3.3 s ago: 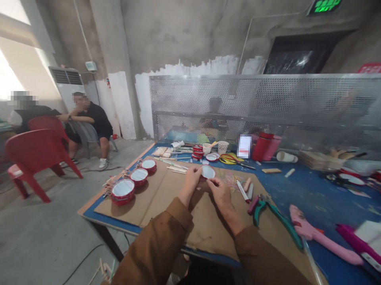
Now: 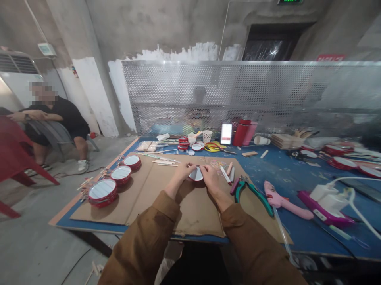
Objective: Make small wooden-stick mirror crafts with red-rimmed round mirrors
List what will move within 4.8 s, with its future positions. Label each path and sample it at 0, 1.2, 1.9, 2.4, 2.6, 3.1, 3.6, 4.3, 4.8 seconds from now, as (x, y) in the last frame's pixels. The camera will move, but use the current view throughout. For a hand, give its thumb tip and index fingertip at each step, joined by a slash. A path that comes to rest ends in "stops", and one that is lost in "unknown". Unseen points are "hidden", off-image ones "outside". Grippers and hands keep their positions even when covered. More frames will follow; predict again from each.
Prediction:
small red-rimmed round mirror: (196, 174) (197, 175) (195, 174) (195, 176) (196, 175) (197, 175) (200, 174) (199, 169) (191, 164)
left hand: (196, 167)/(197, 168) (194, 167)/(196, 170) (195, 165)/(196, 164) (198, 167)/(196, 168) (199, 167)/(197, 167) (199, 167)/(197, 166) (198, 168)/(197, 167) (193, 163)/(194, 163) (184, 160)/(185, 159)
right hand: (201, 166)/(197, 169) (204, 159)/(204, 160) (193, 164)/(197, 168) unknown

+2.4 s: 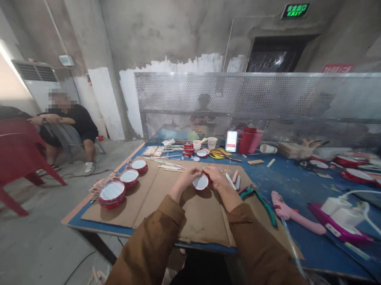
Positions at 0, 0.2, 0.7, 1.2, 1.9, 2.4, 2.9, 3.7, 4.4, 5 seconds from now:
small red-rimmed round mirror: (201, 182) (201, 182) (202, 181) (206, 181) (205, 176) (197, 170) (194, 167) (200, 176) stops
left hand: (203, 173)/(201, 174) (204, 174)/(202, 174) (204, 174)/(203, 173) (203, 174)/(203, 174) (199, 169)/(200, 169) (189, 166)/(190, 165) (187, 164)/(188, 163) (199, 169)/(198, 169) (199, 169)/(198, 170) (200, 171)/(200, 172)

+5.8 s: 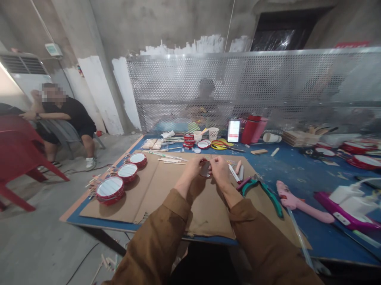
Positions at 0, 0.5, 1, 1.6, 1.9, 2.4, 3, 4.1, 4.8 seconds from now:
left hand: (204, 164)/(207, 164) (200, 161)/(202, 160) (201, 158)/(203, 158) (199, 161)/(201, 160) (200, 162)/(199, 163) (201, 158)/(201, 161) (203, 159)/(200, 163) (198, 151)/(199, 158) (198, 161)/(199, 162)
right hand: (211, 161)/(210, 162) (210, 156)/(209, 159) (210, 160)/(207, 159) (207, 159)/(207, 160) (205, 161)/(205, 163) (207, 163)/(207, 165) (204, 165)/(204, 167) (206, 158)/(207, 160) (207, 159)/(208, 161)

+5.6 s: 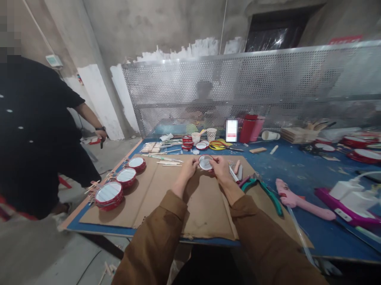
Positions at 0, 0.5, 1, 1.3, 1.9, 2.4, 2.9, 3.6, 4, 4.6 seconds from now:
small red-rimmed round mirror: (206, 163) (206, 163) (207, 164) (207, 164) (204, 164) (201, 165) (199, 167) stops
right hand: (209, 160)/(209, 160) (209, 159)/(209, 159) (210, 160)/(209, 159) (209, 159)/(210, 159) (208, 159)/(208, 159) (205, 161)/(204, 160) (202, 164)/(202, 160) (201, 164)/(199, 158) (200, 165)/(199, 160) (201, 166)/(200, 161)

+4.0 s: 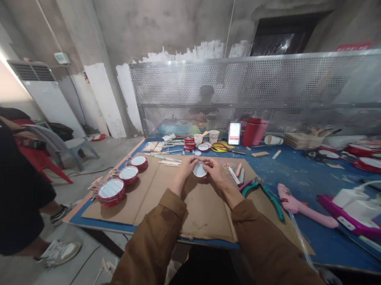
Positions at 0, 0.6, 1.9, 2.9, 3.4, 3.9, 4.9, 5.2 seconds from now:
small red-rimmed round mirror: (200, 169) (198, 170) (203, 172) (203, 173) (204, 173) (206, 176) stops
left hand: (199, 161)/(202, 162) (199, 162)/(202, 163) (201, 167)/(202, 166) (202, 165)/(203, 168) (204, 165)/(204, 168) (207, 168)/(208, 166) (206, 167)/(206, 168) (209, 169)/(206, 171)

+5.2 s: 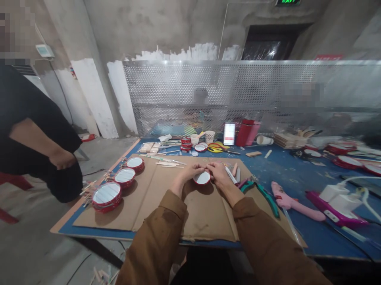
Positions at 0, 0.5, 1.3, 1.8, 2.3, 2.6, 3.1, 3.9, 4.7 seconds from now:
small red-rimmed round mirror: (202, 177) (205, 172) (196, 166) (196, 165) (199, 170) (199, 169) (201, 172) (198, 166) (207, 159)
left hand: (207, 170)/(204, 172) (203, 164)/(204, 166) (190, 160)/(193, 160) (191, 159)/(193, 159) (199, 162)/(201, 164) (199, 162)/(199, 162) (202, 163)/(205, 163) (195, 155)/(198, 157) (208, 165)/(209, 163)
right hand: (205, 164)/(207, 166) (210, 160)/(213, 161) (198, 172)/(201, 173) (201, 167)/(205, 168) (201, 166)/(201, 169) (203, 165)/(201, 166) (202, 165)/(202, 163) (201, 167)/(199, 162) (206, 161)/(209, 160)

